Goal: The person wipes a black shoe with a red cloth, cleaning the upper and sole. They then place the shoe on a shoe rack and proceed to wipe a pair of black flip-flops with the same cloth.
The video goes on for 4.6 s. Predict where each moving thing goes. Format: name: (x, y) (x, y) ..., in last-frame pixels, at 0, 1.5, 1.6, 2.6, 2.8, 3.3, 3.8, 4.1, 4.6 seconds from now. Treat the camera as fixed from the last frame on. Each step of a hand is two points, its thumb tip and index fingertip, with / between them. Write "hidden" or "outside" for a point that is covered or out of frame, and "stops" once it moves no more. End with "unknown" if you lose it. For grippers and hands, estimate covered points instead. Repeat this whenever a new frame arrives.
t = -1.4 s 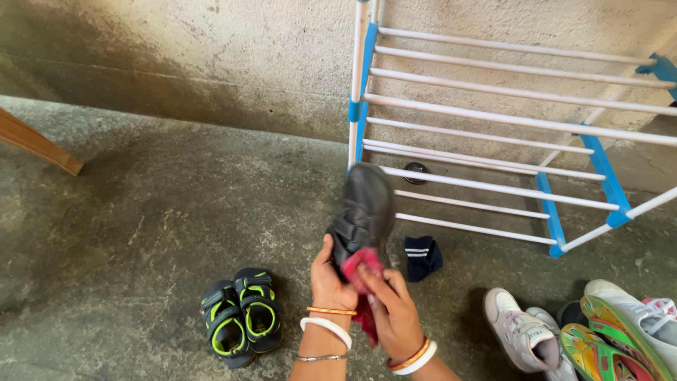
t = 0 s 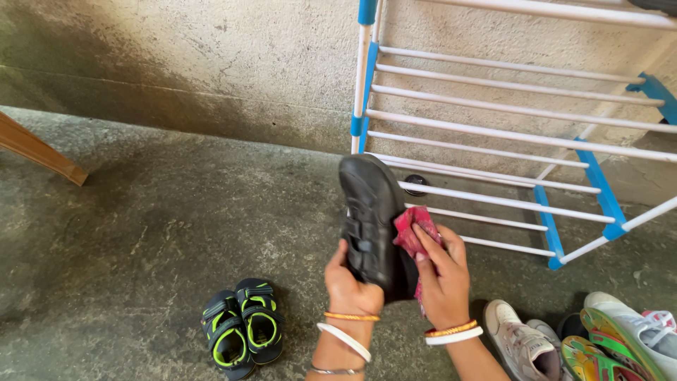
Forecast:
black strap shoe: (373, 225) (375, 221) (373, 225) (384, 260) (362, 257) (360, 278) (367, 285) (362, 290) (359, 285)
red cloth: (415, 231) (425, 248) (426, 227) (446, 250) (383, 251) (385, 260) (404, 288) (376, 264) (393, 259)
left hand: (343, 240)/(359, 225) (372, 230)/(377, 226) (381, 232)/(384, 235) (374, 254)/(380, 262) (394, 285)/(398, 284) (387, 313)/(383, 311) (384, 314)/(379, 320) (390, 313)/(391, 305) (376, 322)/(378, 318)
right hand: (422, 262)/(417, 233) (446, 270)/(425, 240) (446, 258)/(429, 228) (458, 268)/(443, 245) (407, 272)/(389, 254) (408, 286)/(388, 262) (422, 312)/(404, 286) (403, 286)/(383, 259) (414, 287)/(396, 259)

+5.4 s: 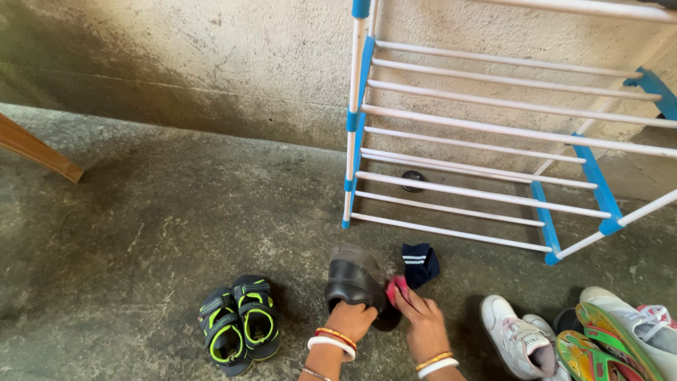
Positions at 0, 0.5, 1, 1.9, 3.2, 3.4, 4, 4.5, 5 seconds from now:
black strap shoe: (357, 283) (357, 282) (339, 289) (367, 266) (377, 267) (353, 257) (349, 251) (352, 240) (345, 240)
red cloth: (396, 289) (390, 283) (368, 282) (435, 238) (401, 238) (389, 254) (392, 261) (377, 259) (380, 285)
left hand: (369, 317)/(369, 316) (374, 318)/(373, 317) (373, 316)/(362, 312) (363, 264)/(341, 278) (369, 247)/(363, 270) (331, 241)/(343, 251) (319, 241)/(334, 236) (318, 246)/(333, 237) (319, 240)/(338, 231)
right hand: (417, 319)/(397, 289) (403, 311)/(388, 287) (395, 307)/(371, 284) (440, 258)/(440, 235) (416, 271)/(396, 239) (408, 280)/(386, 258) (416, 274)/(394, 258) (397, 297)/(376, 268) (385, 297)/(372, 260)

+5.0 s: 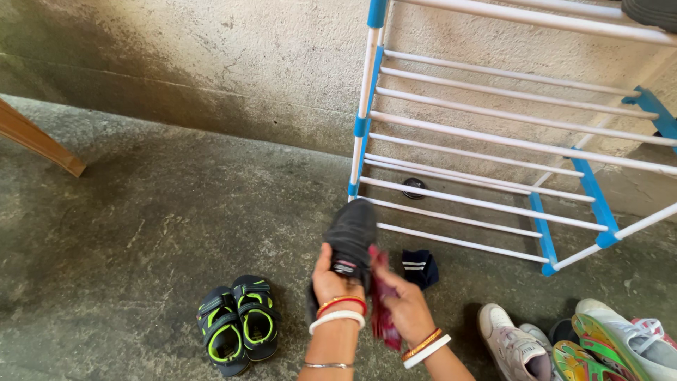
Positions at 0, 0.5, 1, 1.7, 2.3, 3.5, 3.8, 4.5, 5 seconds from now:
black strap shoe: (348, 246) (358, 264) (369, 258) (374, 237) (368, 244) (348, 289) (398, 290) (385, 246) (407, 261)
red cloth: (382, 291) (374, 268) (385, 246) (402, 236) (394, 255) (412, 284) (407, 255) (424, 225) (435, 222)
left hand: (323, 245)/(341, 236) (356, 265)/(364, 270) (341, 257)/(356, 255) (338, 249)/(350, 243) (335, 264)/(347, 258) (365, 315)/(358, 318) (387, 262)/(394, 268) (363, 233)/(408, 229) (359, 230)/(402, 234)
right hand: (387, 303)/(374, 267) (391, 294)/(370, 271) (393, 283)/(379, 253) (402, 276)/(394, 238) (395, 293)/(386, 256) (417, 287)/(414, 264) (424, 275)/(412, 257) (436, 258)/(423, 231) (444, 252)/(439, 226)

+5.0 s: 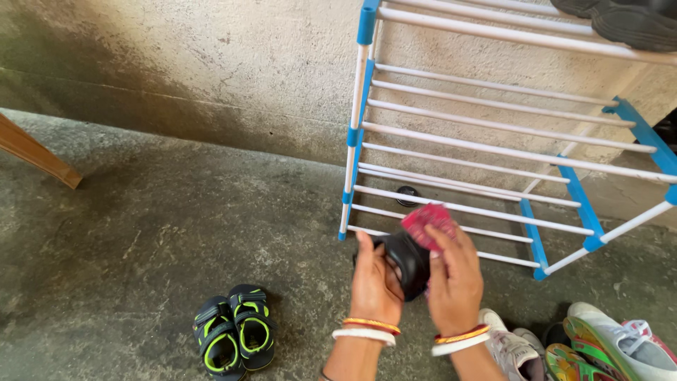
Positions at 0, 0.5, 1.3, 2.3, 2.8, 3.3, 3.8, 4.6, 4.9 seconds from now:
black strap shoe: (402, 262) (402, 256) (385, 275) (373, 248) (361, 262) (357, 293) (361, 290) (356, 307) (351, 304)
red cloth: (427, 224) (435, 221) (398, 235) (413, 232) (391, 250) (384, 292) (387, 290) (403, 284) (381, 296)
left hand: (356, 233)/(398, 236) (354, 227)/(396, 228) (344, 232)/(385, 227) (318, 227)/(364, 218) (325, 247)/(360, 237) (332, 273)/(341, 267) (358, 281)/(363, 292) (385, 349)/(368, 335) (374, 340)/(367, 330)
right hand: (437, 253)/(431, 228) (442, 251)/(437, 229) (402, 270)/(394, 248) (416, 259)/(415, 233) (400, 273)/(392, 249) (397, 317)/(386, 292) (396, 329)/(385, 299) (415, 307)/(406, 280) (396, 320)/(383, 298)

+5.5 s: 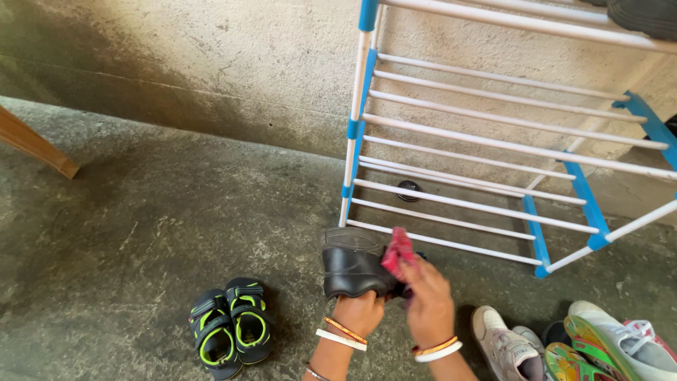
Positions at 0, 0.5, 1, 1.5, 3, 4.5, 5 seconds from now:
black strap shoe: (358, 267) (359, 254) (358, 239) (355, 230) (370, 237) (383, 245) (376, 243)
red cloth: (399, 253) (409, 240) (419, 232) (406, 228) (413, 222) (452, 240) (441, 247)
left hand: (384, 298)/(378, 288) (391, 284)/(381, 284) (393, 267)/(378, 267) (394, 269)/(381, 263) (403, 276)/(400, 270) (402, 261)/(402, 250) (394, 245)/(397, 239)
right hand: (422, 288)/(403, 262) (432, 277)/(415, 247) (437, 272)/(417, 245) (433, 265)/(408, 246) (443, 258)/(426, 228) (481, 257)/(449, 235) (465, 257)/(436, 249)

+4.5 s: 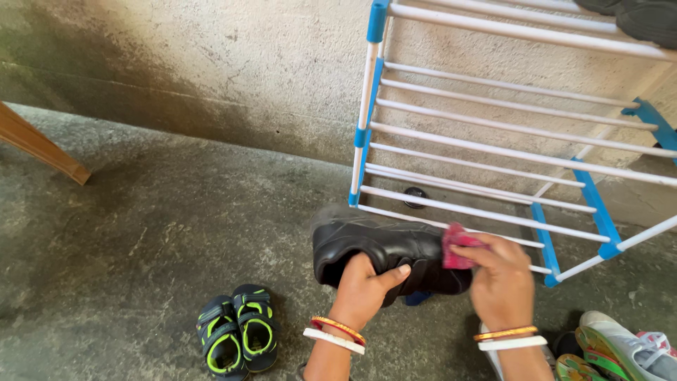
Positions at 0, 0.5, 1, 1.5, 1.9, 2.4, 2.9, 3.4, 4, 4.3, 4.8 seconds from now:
black strap shoe: (389, 252) (382, 250) (383, 251) (388, 250) (388, 245) (376, 250) (380, 263) (379, 267) (372, 264) (381, 259) (372, 243)
red cloth: (459, 248) (448, 255) (439, 241) (451, 229) (459, 237) (448, 237) (432, 253) (412, 253) (426, 251) (437, 233) (450, 242)
left hand: (408, 269)/(408, 258) (401, 252)/(403, 247) (392, 245)/(394, 243) (389, 249)/(395, 248) (378, 238)/(387, 234) (350, 230)/(363, 244) (384, 245)/(380, 250) (377, 246)/(374, 265) (376, 239)/(370, 258) (379, 238)/(375, 253) (350, 227)/(361, 237)
right hand: (488, 266)/(456, 243) (472, 265)/(443, 258) (460, 269)/(432, 257) (454, 269)/(434, 243) (462, 253)/(458, 227) (456, 259)/(449, 231) (448, 268)/(424, 251) (421, 279)/(402, 256) (441, 275)/(420, 253) (437, 265)/(426, 234) (458, 271)/(444, 239)

